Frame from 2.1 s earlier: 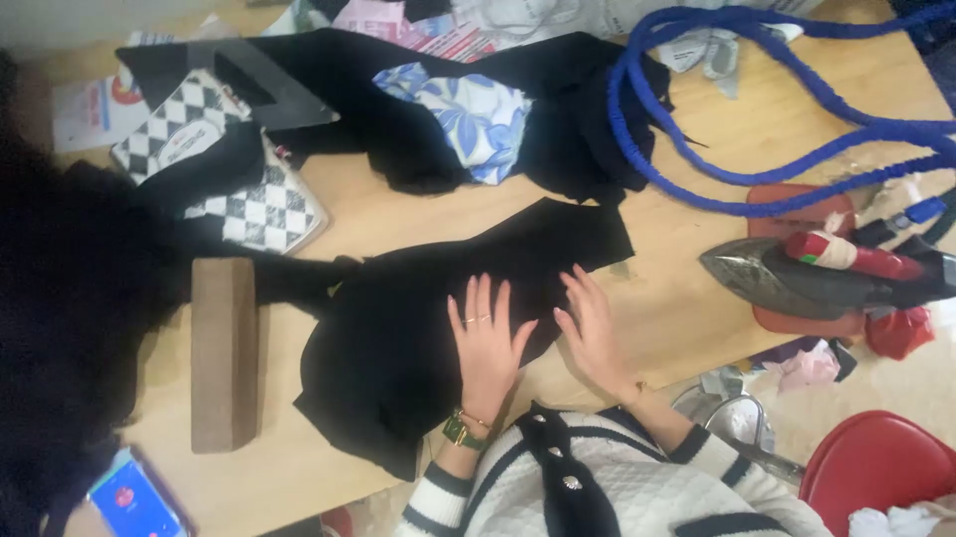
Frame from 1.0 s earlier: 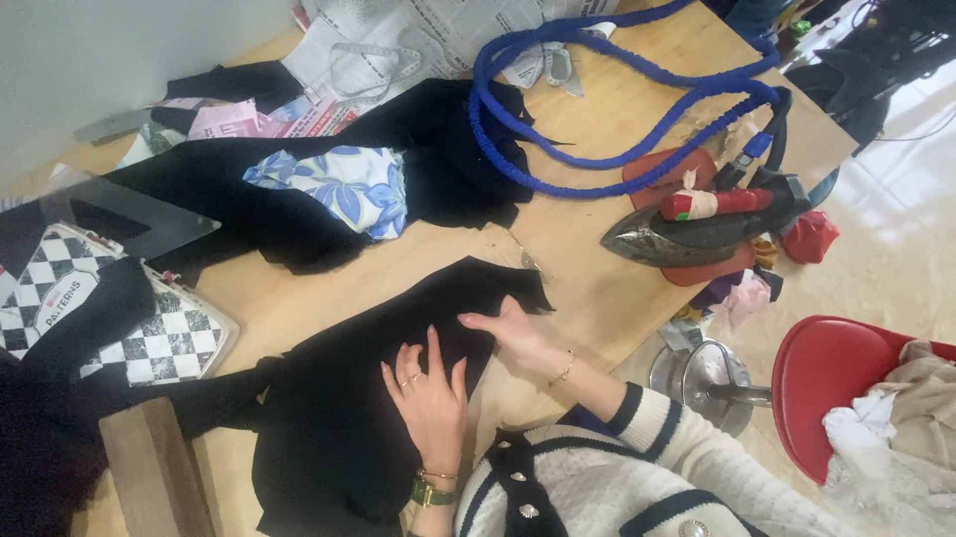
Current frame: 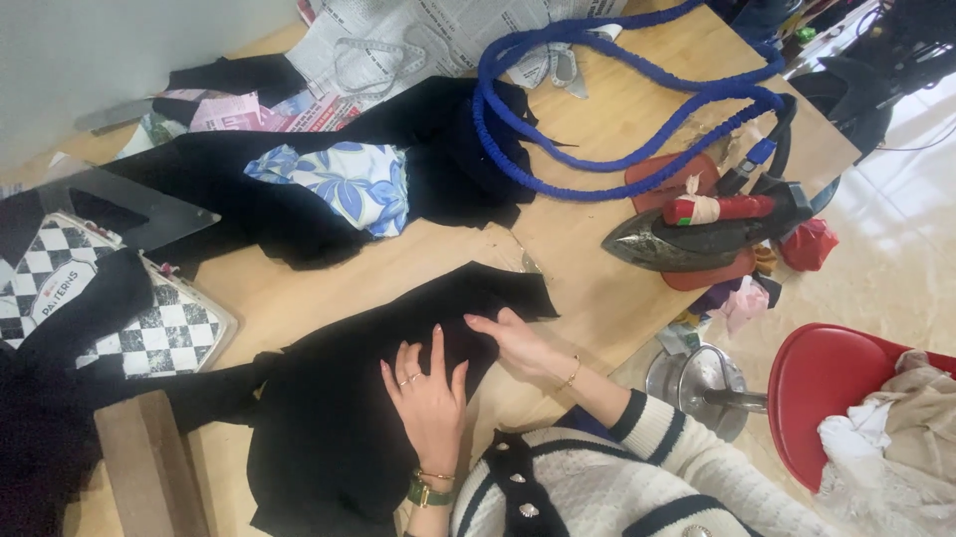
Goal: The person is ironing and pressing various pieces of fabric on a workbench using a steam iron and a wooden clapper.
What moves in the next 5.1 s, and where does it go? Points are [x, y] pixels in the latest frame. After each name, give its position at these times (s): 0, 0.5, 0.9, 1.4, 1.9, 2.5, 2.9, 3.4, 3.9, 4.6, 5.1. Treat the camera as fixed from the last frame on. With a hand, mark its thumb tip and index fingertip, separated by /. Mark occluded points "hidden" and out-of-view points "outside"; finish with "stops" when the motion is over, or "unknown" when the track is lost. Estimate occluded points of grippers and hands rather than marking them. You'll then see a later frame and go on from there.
black cut fabric panel: [378, 385] [379, 389] [381, 388] [378, 393] [378, 394] [383, 391] [382, 391] [372, 406] [374, 396] stops
left hand: [461, 359]/[438, 331] [477, 352]/[442, 326] [475, 351]/[450, 320] [466, 362]/[435, 334] [459, 360]/[436, 331] [474, 360]/[447, 328] [459, 369]/[435, 337] [443, 394]/[417, 357] [456, 356]/[421, 320] [466, 341]/[433, 315] [459, 342]/[429, 321]
right hand: [470, 320]/[481, 319] [479, 323]/[482, 309] [489, 312]/[496, 301] [496, 322]/[498, 309] [485, 322]/[506, 320] [496, 315]/[513, 325] [516, 302]/[528, 308] [454, 363]/[429, 338] [454, 332]/[431, 292] [463, 319]/[438, 297] [507, 312]/[494, 308]

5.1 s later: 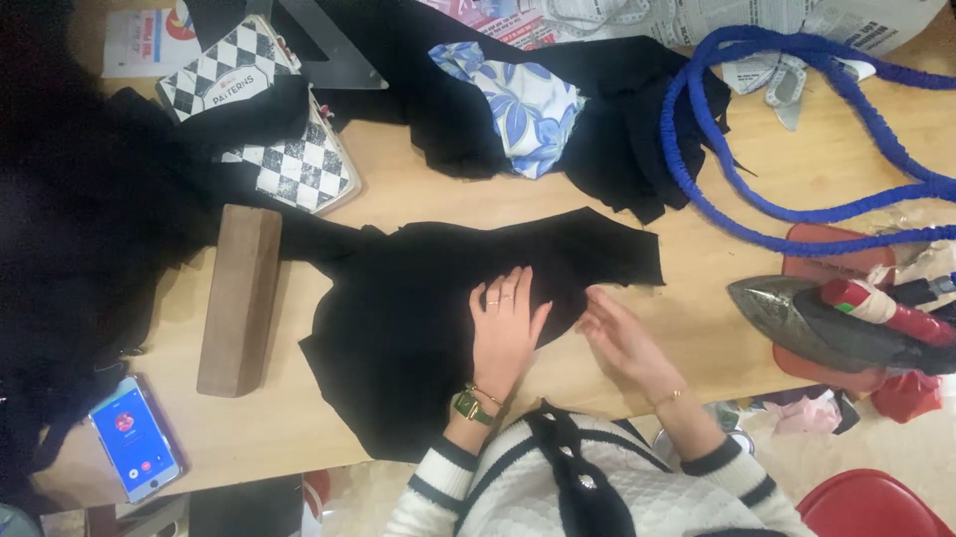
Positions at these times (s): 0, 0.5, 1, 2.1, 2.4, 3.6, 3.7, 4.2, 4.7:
left hand: [552, 307]/[531, 274] [546, 303]/[535, 272] [558, 312]/[535, 269] [559, 313]/[533, 275] [552, 309]/[529, 275] [562, 313]/[539, 277] [563, 316]/[540, 278] [529, 325]/[503, 281] [504, 321]/[470, 274]
right hand: [603, 303]/[590, 293] [596, 269]/[602, 271] [550, 268]/[568, 281] [589, 277]/[601, 290] [569, 275]/[589, 282] [623, 288]/[643, 283] [642, 289]/[666, 285] [554, 303]/[543, 266] [558, 287]/[546, 247]

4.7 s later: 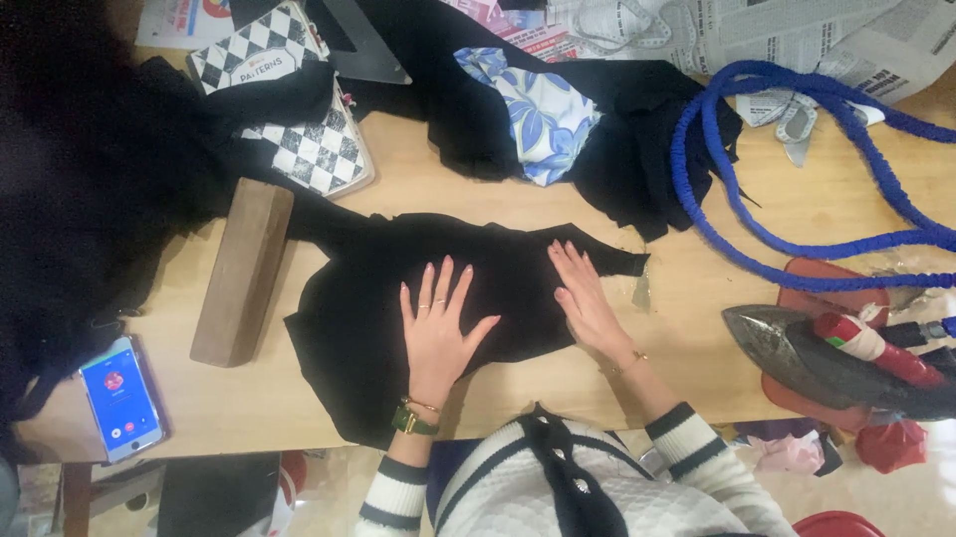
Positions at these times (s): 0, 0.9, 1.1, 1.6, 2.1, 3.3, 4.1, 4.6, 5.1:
left hand: [501, 317]/[473, 267] [550, 307]/[528, 265] [550, 304]/[530, 266] [557, 305]/[536, 268] [570, 299]/[551, 260] [540, 307]/[520, 256] [537, 325]/[510, 271] [548, 331]/[517, 276] [544, 340]/[550, 303]
right hand: [557, 289]/[549, 250] [550, 291]/[538, 261] [561, 280]/[554, 247] [576, 288]/[582, 280] [571, 284]/[575, 272] [544, 293]/[546, 255] [554, 313]/[561, 274] [578, 304]/[582, 268] [550, 296]/[540, 258]

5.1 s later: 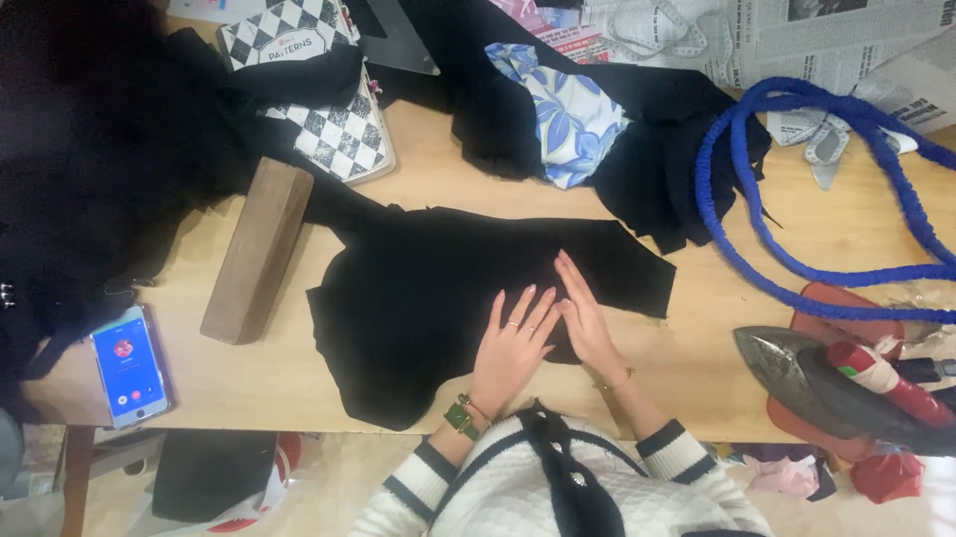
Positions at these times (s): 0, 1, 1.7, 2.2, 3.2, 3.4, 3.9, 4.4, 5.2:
blue and white floral cloth: [568, 112] [568, 112] [568, 112] [568, 112] [549, 108] [554, 253] [588, 390] [579, 396] [593, 384]
left hand: [552, 343]/[561, 307] [571, 306]/[555, 250] [557, 311]/[530, 246] [557, 308]/[529, 244] [543, 291]/[523, 245] [523, 275]/[528, 250] [589, 394]/[598, 374] [534, 376]/[541, 361] [563, 364]/[565, 365]
right hand: [562, 300]/[555, 261] [581, 284]/[570, 250] [565, 296]/[559, 260] [567, 306]/[567, 267] [595, 117]/[592, 115] [611, 259]/[607, 257] [578, 392]/[587, 329] [615, 355]/[612, 352] [645, 341]/[650, 334]

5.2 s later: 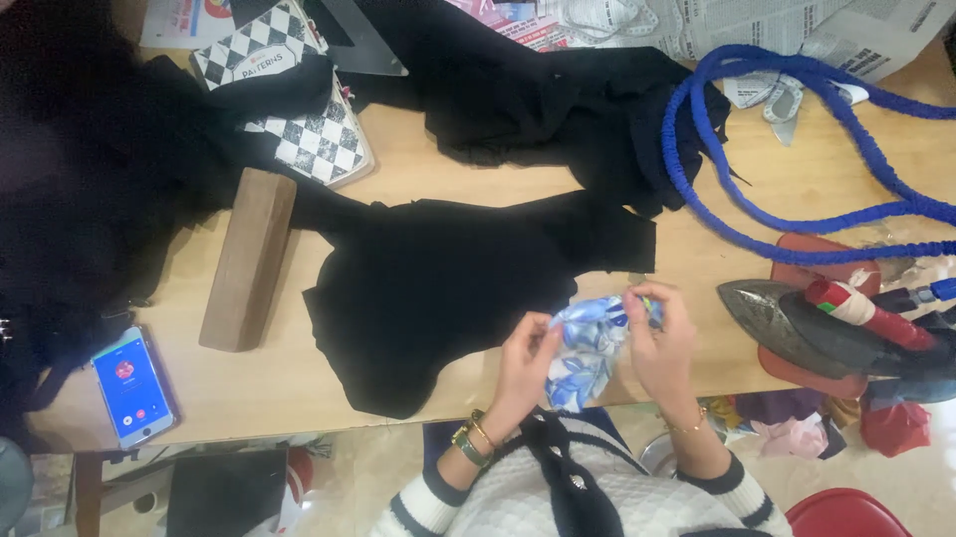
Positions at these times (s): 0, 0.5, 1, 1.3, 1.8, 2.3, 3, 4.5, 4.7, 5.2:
blue and white floral cloth: [589, 346] [589, 377] [508, 338] [488, 280] [525, 131] [499, 276] [459, 284] [540, 276] [531, 272] [514, 274]
left hand: [557, 329]/[559, 331] [588, 398]/[583, 364] [435, 320]/[431, 302] [411, 261]/[406, 259] [388, 136]/[380, 134] [427, 351]/[431, 346] [431, 353]/[429, 347] [479, 260]/[473, 247] [461, 256]/[457, 242] [556, 291]/[533, 245]
right hand: [632, 296]/[635, 289] [591, 375]/[589, 366] [579, 286]/[573, 263] [562, 214]/[560, 204] [675, 123]/[675, 112] [634, 299]/[627, 290] [469, 342]/[456, 322] [559, 199]/[556, 196] [559, 208]/[556, 188] [535, 281]/[532, 244]

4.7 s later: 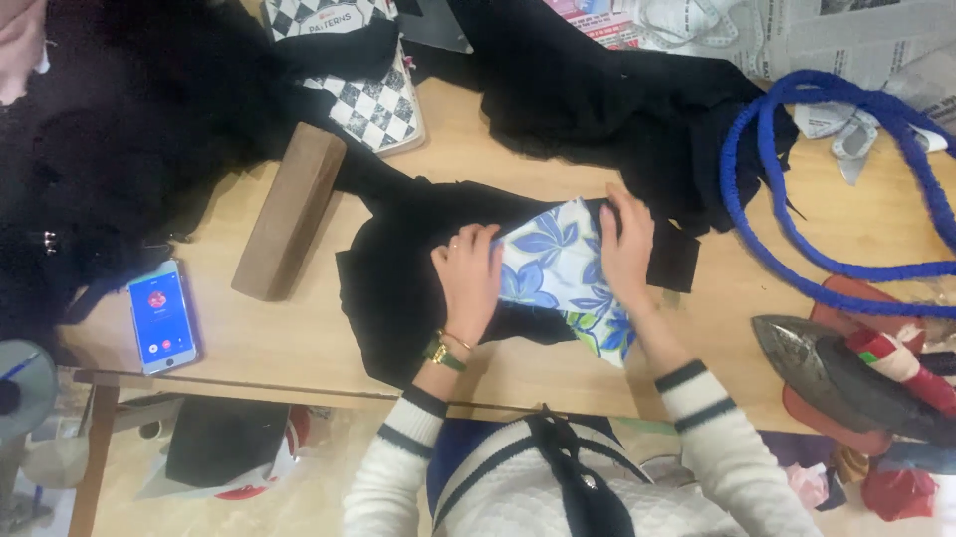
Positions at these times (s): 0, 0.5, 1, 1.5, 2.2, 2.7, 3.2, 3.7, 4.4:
blue and white floral cloth: [565, 272] [547, 271] [545, 270] [553, 273] [554, 282] stops
steam iron with red handle and blue hose: [866, 373] [866, 373] [866, 373] [866, 373] [856, 366] [661, 278] [609, 249] [654, 270] [585, 254]
left hand: [499, 243]/[497, 229] [589, 295]/[574, 244] [603, 289]/[582, 242] [607, 290]/[596, 248] [545, 293]/[528, 248] [500, 288]/[485, 246] [497, 287]/[481, 246] [495, 288]/[472, 246] [354, 293]/[337, 274]
right hand: [606, 211]/[606, 191] [569, 281]/[572, 243] [580, 291]/[585, 255] [618, 344]/[631, 310] [829, 371]/[869, 330] [631, 267]/[653, 251] [583, 241]/[599, 231] [637, 251]/[657, 248] [547, 261]/[575, 241]

